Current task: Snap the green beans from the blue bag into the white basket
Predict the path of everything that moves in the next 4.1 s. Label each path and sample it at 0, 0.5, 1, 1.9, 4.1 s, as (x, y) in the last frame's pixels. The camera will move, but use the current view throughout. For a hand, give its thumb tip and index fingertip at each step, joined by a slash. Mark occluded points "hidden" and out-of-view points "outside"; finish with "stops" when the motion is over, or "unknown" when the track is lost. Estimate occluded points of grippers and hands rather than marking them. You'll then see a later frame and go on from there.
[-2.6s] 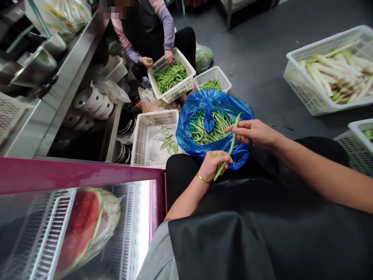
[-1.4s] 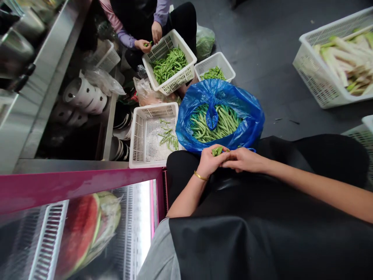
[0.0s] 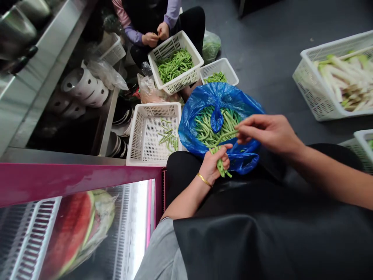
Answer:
handful of snapped green bean pieces: (220, 163) (228, 163) (219, 162) (200, 141) hidden
long green bean: (228, 136) (238, 151) (247, 167) hidden hidden
left hand: (226, 148)/(229, 148) (248, 159)/(242, 159) (227, 147)/(225, 154) (207, 126)/(202, 131) (212, 91)/(208, 89)
right hand: (237, 130)/(235, 132) (251, 170)/(245, 164) (245, 161)/(243, 159) (235, 150)/(237, 152) (224, 95)/(220, 81)

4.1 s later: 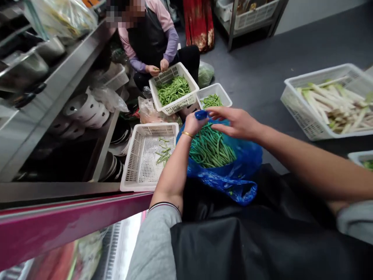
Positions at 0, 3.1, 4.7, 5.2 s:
blue plastic bag of green beans: (219, 152) (241, 158) (223, 152) (220, 154)
handful of snapped green bean pieces: hidden (171, 151) (151, 168) (143, 165)
left hand: (208, 120)/(204, 118) (174, 134)/(171, 141) (163, 154)/(160, 154) unknown
right hand: (219, 129)/(214, 115) outside/(364, 133) (284, 155)/(282, 150) (219, 170)/(213, 143)

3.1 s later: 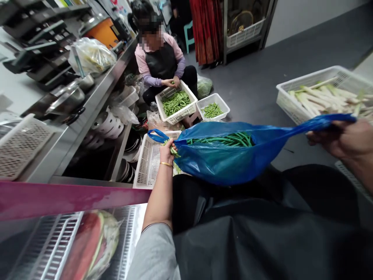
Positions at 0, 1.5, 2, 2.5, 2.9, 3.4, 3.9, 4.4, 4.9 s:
blue plastic bag of green beans: (227, 151) (217, 150) (215, 152) (213, 154) (217, 149) stops
handful of snapped green bean pieces: (173, 150) (159, 166) (152, 164) (146, 162) hidden hidden hidden hidden hidden
long green bean: hidden hidden hidden hidden hidden (227, 137) (226, 176) (229, 183) (232, 185)
left hand: (175, 137)/(173, 143) (168, 155)/(165, 154) unknown
right hand: (320, 114)/(317, 124) (270, 149)/(269, 145) (210, 161)/(204, 140) (185, 118)/(191, 114) (211, 151)/(212, 151) (230, 141)/(229, 137) (237, 189)/(230, 186) (237, 174)/(236, 171) (249, 143)/(252, 146)

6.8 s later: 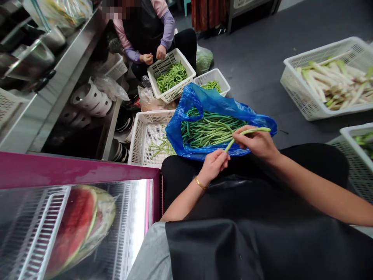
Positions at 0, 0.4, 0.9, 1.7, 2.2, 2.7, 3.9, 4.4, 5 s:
handful of snapped green bean pieces: hidden hidden (210, 154) (213, 161) (218, 150) (220, 159) (207, 150) (217, 157) (200, 155)
long green bean: (242, 134) (232, 146) (233, 152) hidden hidden hidden hidden hidden hidden
long green bean: hidden hidden hidden (231, 135) (219, 134) (244, 136) (221, 163) (229, 155) hidden
left hand: (229, 153)/(230, 160) (223, 146)/(221, 154) (222, 157)/(221, 156) (220, 147)/(227, 148) (231, 146)/(230, 147) (232, 156)/(233, 160) (214, 140)/(210, 148) (229, 160)/(227, 159) (202, 141)/(201, 148)
right hand: (232, 139)/(234, 140) (222, 151)/(226, 148) (223, 161)/(226, 166) (233, 137)/(234, 135) (242, 167)/(247, 172) (243, 137)/(236, 138) (214, 159)/(221, 158) (229, 157)/(230, 153) (228, 155)/(237, 155)

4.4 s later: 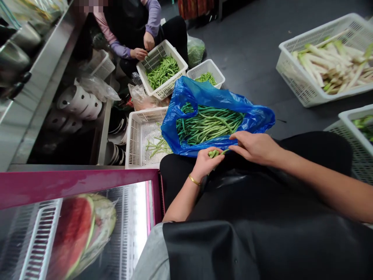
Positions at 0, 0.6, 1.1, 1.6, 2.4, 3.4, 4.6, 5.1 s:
handful of snapped green bean pieces: (214, 154) (196, 154) (211, 158) (208, 156) (211, 159) (219, 163) (219, 166) (205, 159)
long green bean: hidden hidden (222, 129) (201, 142) (202, 138) (229, 144) (228, 158) hidden
left hand: (226, 156)/(224, 155) (197, 139)/(197, 146) (217, 144)/(221, 147) (217, 146)/(215, 144) (216, 148)/(216, 147) (232, 160)/(234, 156) (232, 165)/(228, 162) (213, 154)/(209, 152)
right hand: (226, 153)/(227, 149) (226, 151)/(235, 150) (228, 131)/(231, 135) (224, 154)/(222, 162) (233, 153)/(234, 153) (229, 135)/(226, 139) (230, 158)/(239, 165) (219, 144)/(221, 140)

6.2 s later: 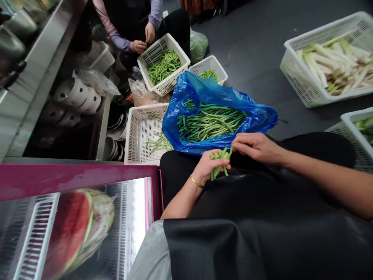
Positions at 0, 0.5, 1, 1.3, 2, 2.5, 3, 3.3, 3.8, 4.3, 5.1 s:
handful of snapped green bean pieces: (219, 163) (210, 158) (218, 156) (211, 154) (217, 167) (216, 160) (224, 166) (216, 165) (211, 160) (212, 162) (213, 156)
long green bean: hidden hidden (218, 145) (206, 138) (230, 144) (223, 157) (235, 169) hidden hidden hidden hidden
long green bean: hidden hidden hidden hidden hidden hidden hidden hidden (221, 120) (216, 142) (221, 154)
left hand: (232, 161)/(228, 160) (217, 152)/(211, 154) (226, 148)/(221, 144) (216, 143)/(210, 144) (230, 162)/(229, 161) (226, 153)/(219, 151) (234, 177)/(231, 168) (225, 160)/(222, 156) (218, 149)/(217, 150) (223, 154)/(223, 152) (224, 154)/(217, 151)
right hand: (233, 144)/(234, 150) (229, 125)/(232, 126) (216, 136)/(220, 142) (224, 159)/(232, 166) (228, 141)/(230, 145) (221, 157)/(231, 160) (232, 164)/(246, 169) (230, 153)/(238, 153) (226, 118)/(225, 117) (235, 172)/(232, 169) (217, 170)/(226, 172)

